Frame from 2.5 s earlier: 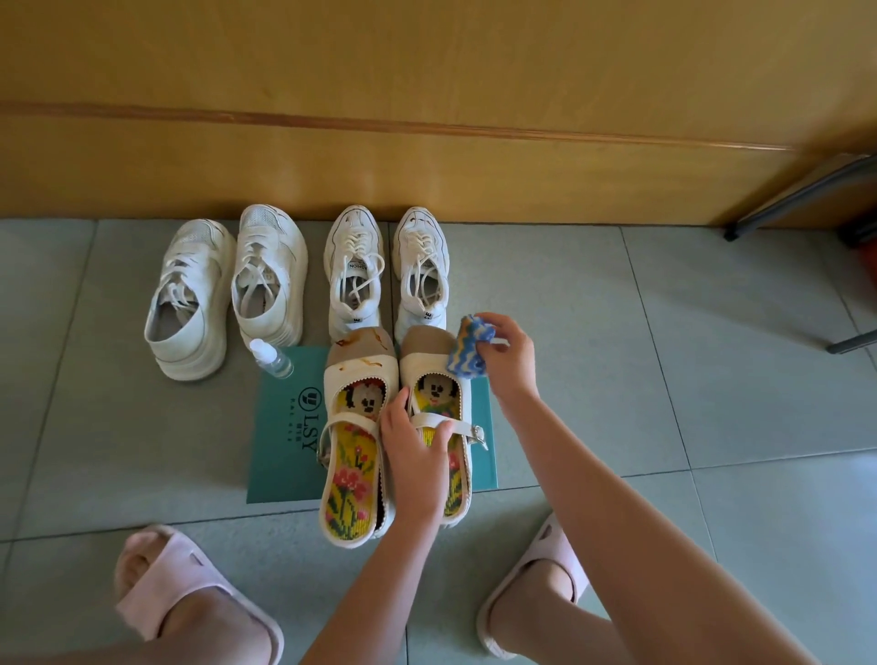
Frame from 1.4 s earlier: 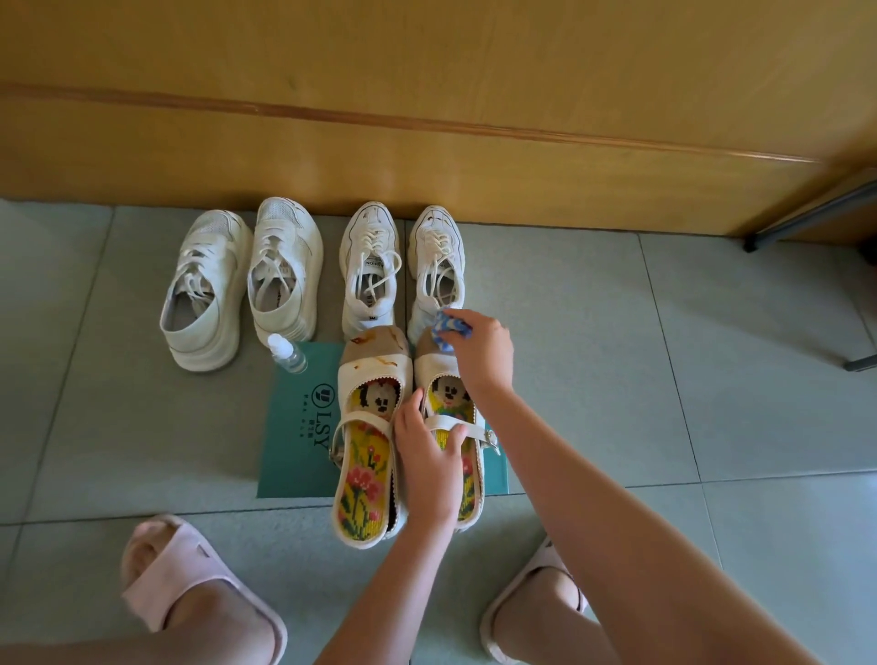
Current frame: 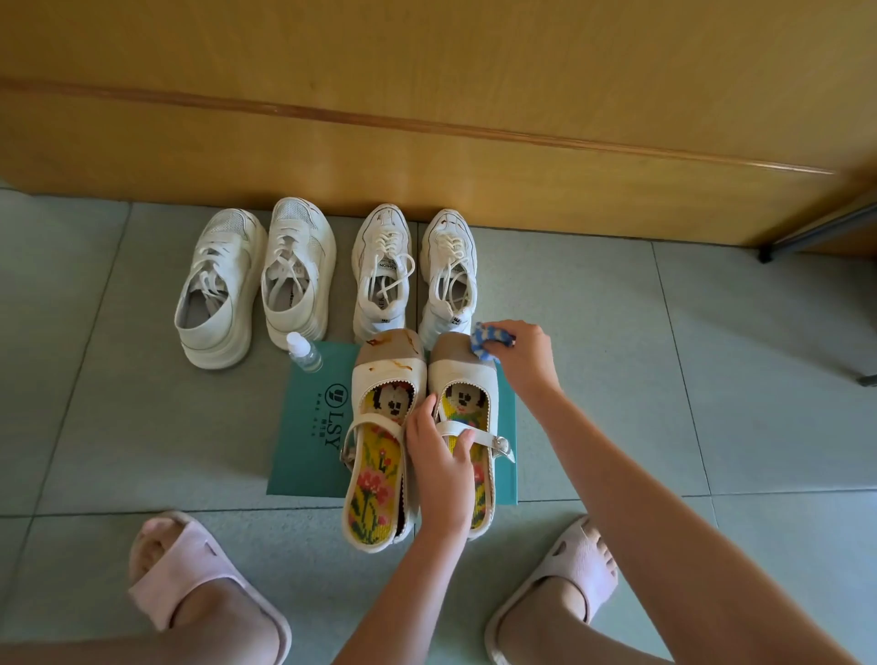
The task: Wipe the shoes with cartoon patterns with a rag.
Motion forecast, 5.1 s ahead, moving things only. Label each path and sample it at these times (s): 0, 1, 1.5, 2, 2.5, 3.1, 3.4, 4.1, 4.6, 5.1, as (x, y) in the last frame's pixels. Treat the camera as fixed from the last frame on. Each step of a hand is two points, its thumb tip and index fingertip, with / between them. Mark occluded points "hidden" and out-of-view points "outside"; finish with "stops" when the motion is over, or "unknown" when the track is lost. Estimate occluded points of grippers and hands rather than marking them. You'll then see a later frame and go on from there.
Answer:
blue zigzag-patterned rag: (488, 341) (459, 333) (481, 376) (506, 409) (506, 433) (504, 489) (502, 522) (496, 454) (391, 437) (415, 404)
cream strap shoe with cartoon insole: (463, 429) (463, 429) (463, 430) (463, 430) (463, 432) (464, 435) (464, 438) (469, 458) (461, 430) (475, 433)
left hand: (467, 426)/(433, 392) (470, 425)/(433, 391) (468, 427)/(431, 389) (472, 426)/(435, 392) (479, 479)/(432, 421) (466, 480)/(431, 430) (465, 480)/(427, 431) (492, 469)/(482, 431) (390, 438)/(374, 410) (416, 403)/(402, 377)
right hand: (493, 343)/(485, 327) (466, 331)/(457, 315) (492, 384)/(481, 361) (506, 414)/(507, 401) (505, 440)/(508, 421) (495, 504)/(503, 479) (492, 532)/(496, 505) (495, 471)/(499, 456) (420, 433)/(501, 393) (463, 438)/(509, 401)

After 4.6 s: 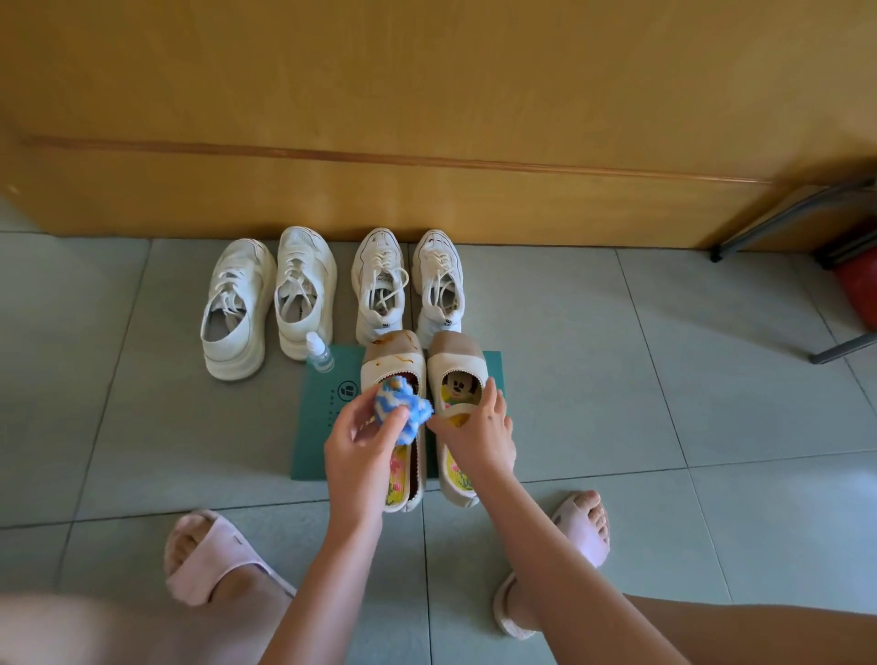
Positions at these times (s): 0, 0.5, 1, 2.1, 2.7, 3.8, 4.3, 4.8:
blue zigzag-patterned rag: (401, 407) (419, 383) (457, 313) (458, 336) (467, 375) (472, 350) (461, 329) (468, 366)
cream strap shoe with cartoon insole: (459, 409) (471, 412) (479, 413) (479, 415) stops
left hand: (401, 408)/(386, 386) (420, 381)/(407, 362) (462, 313)/(452, 289) (464, 329)/(453, 314) (471, 371)/(458, 360) (477, 348)/(470, 335) (464, 324)/(455, 317) (470, 362)/(462, 354)
right hand: (424, 413)/(491, 377) (461, 416)/(499, 385) (466, 420)/(500, 390) (467, 417)/(495, 386) (465, 416)/(494, 387) (463, 416)/(493, 386) (469, 412)/(490, 386) (480, 418)/(496, 389)

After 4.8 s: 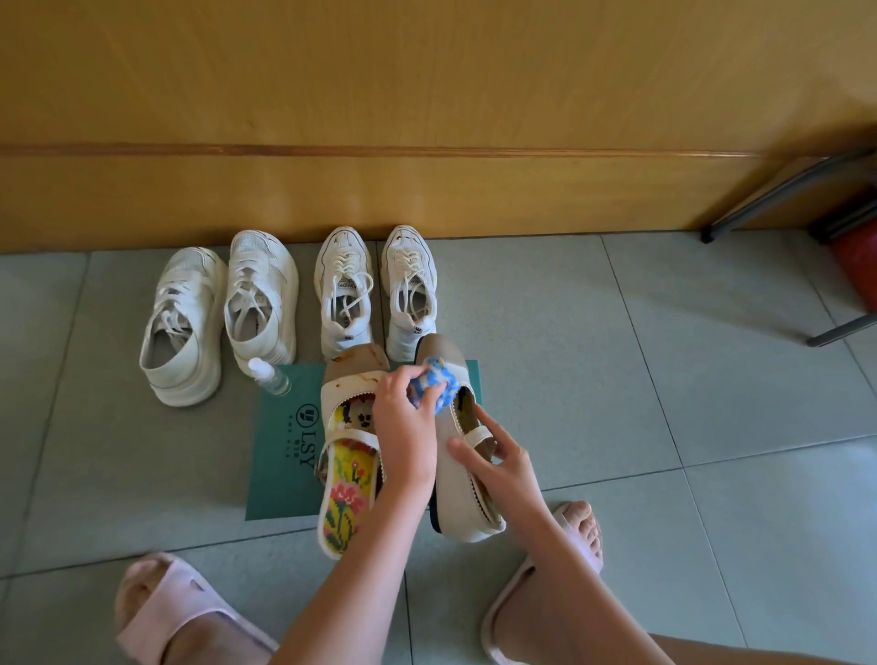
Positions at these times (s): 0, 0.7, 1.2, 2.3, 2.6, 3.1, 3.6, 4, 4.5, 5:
blue zigzag-patterned rag: (436, 384) (452, 346) (422, 340) (450, 473) (452, 506) (420, 503) (329, 454) (328, 452) (311, 440) (339, 426)
cream strap shoe with cartoon insole: (458, 436) (453, 435) (453, 437) (456, 430) (453, 434) (441, 436) (430, 438) stops
left hand: (438, 380)/(428, 370) (452, 336)/(450, 322) (426, 330)/(415, 318) (456, 473)/(445, 449) (463, 508)/(450, 485) (424, 505)/(413, 484) (330, 451)/(314, 435) (324, 445)/(311, 433) (302, 438)/(299, 435) (304, 425)/(318, 417)
right hand: (451, 442)/(469, 405) (437, 437)/(470, 402) (442, 436)/(468, 400) (462, 438)/(472, 405) (457, 436)/(470, 404) (437, 434)/(469, 401) (416, 435)/(457, 408) (448, 444)/(470, 413) (314, 443)/(332, 398) (334, 428)/(341, 404)

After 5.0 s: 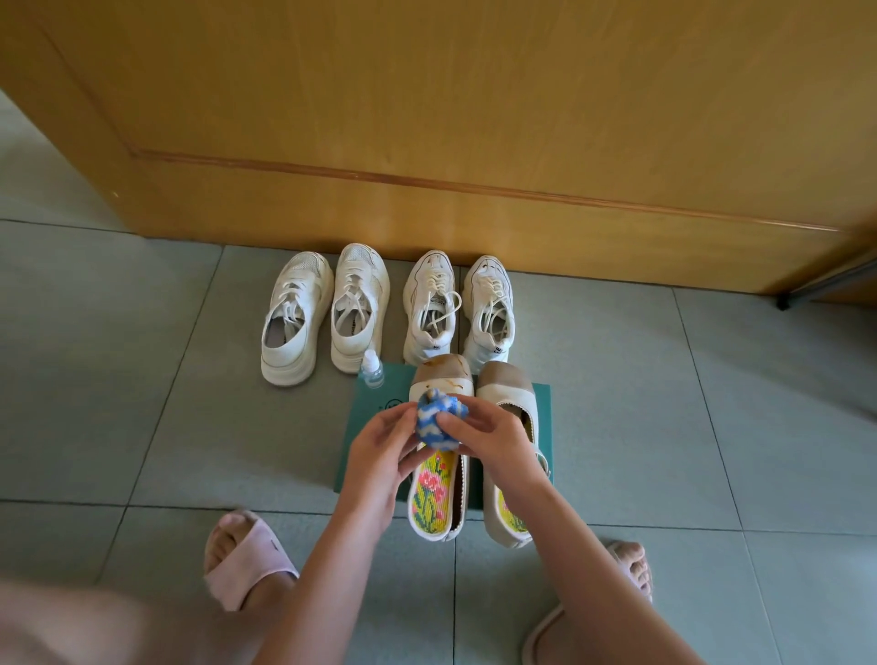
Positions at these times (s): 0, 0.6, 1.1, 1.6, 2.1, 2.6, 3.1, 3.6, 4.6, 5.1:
blue zigzag-patterned rag: (440, 418) (452, 410) (438, 405) (455, 420) (459, 411) (465, 408) (453, 414) (443, 431) (494, 398) (485, 395)
left hand: (413, 411)/(422, 407) (436, 413)/(434, 400) (429, 411)/(432, 396) (441, 411)/(443, 401) (453, 429)/(444, 407) (441, 422)/(432, 403) (440, 395)/(435, 390) (441, 413)/(425, 389) (478, 466)/(401, 427) (436, 471)/(393, 429)
right hand: (437, 419)/(441, 400) (460, 414)/(465, 394) (455, 414)/(454, 405) (464, 393)/(460, 404) (482, 392)/(486, 381) (483, 393)/(469, 399) (462, 407)/(455, 413) (439, 426)/(438, 415) (489, 400)/(489, 386) (481, 396)/(483, 381)

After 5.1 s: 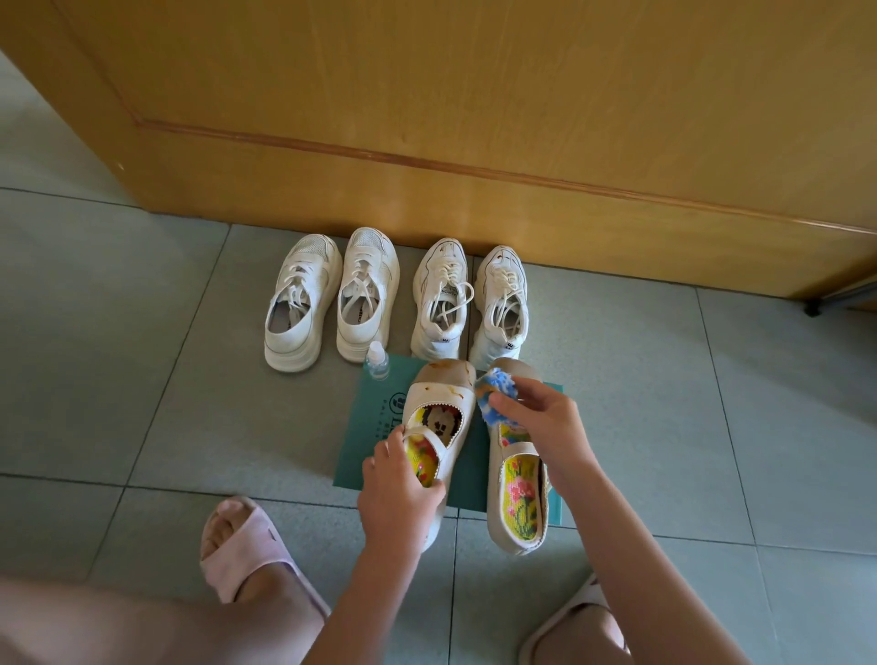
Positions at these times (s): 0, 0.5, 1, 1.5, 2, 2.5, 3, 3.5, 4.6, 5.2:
blue zigzag-patterned rag: (496, 395) (463, 355) (443, 406) (442, 351) (437, 366) (418, 359) (433, 347) (409, 363) (469, 396) (445, 403)
cream strap shoe with cartoon insole: (434, 441) (421, 445) (422, 446) (419, 446) (419, 445) (420, 446) (420, 445) (419, 446) stops
left hand: (440, 470)/(397, 424) (431, 471)/(388, 424) (434, 464)/(387, 423) (432, 462)/(389, 423) (432, 462)/(390, 422) (431, 464)/(390, 424) (432, 463)/(390, 424) (431, 463)/(390, 423) (431, 463)/(389, 424) (420, 466)/(382, 430)
right hand: (491, 396)/(495, 380) (459, 358)/(463, 342) (441, 412)/(437, 396) (448, 351)/(445, 339) (445, 364)/(439, 354) (425, 357)/(413, 348) (443, 347)/(436, 333) (419, 357)/(409, 349) (480, 407)/(475, 387) (445, 410)/(439, 393)

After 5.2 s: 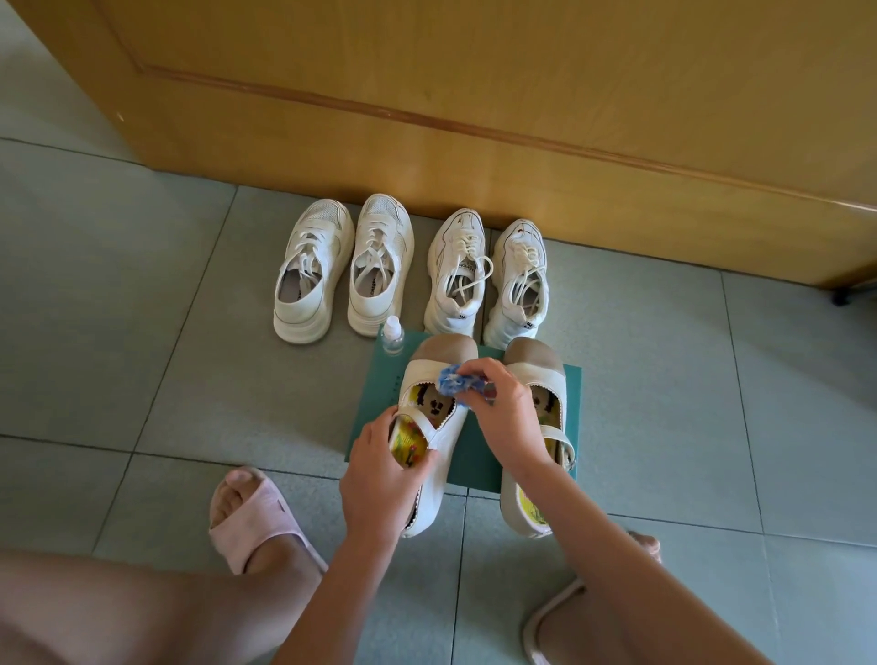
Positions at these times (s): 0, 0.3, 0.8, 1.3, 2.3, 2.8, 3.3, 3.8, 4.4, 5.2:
blue zigzag-patterned rag: (463, 383) (471, 327) (466, 391) (474, 394) (419, 356) (429, 327) (452, 366) (478, 367) (475, 382) (480, 398)
left hand: (435, 445)/(396, 408) (436, 448)/(398, 410) (434, 446)/(399, 409) (435, 448)/(401, 409) (442, 446)/(401, 410) (445, 444)/(406, 406) (447, 441)/(405, 402) (452, 367)/(462, 342) (461, 388)/(458, 379) (443, 374)/(483, 387)
right hand: (463, 390)/(458, 372) (482, 333)/(475, 309) (467, 401)/(463, 378) (478, 401)/(479, 386) (433, 355)/(421, 353) (455, 324)/(444, 315) (459, 367)/(450, 356) (488, 357)/(480, 355) (496, 355)/(480, 362) (500, 371)/(493, 346)

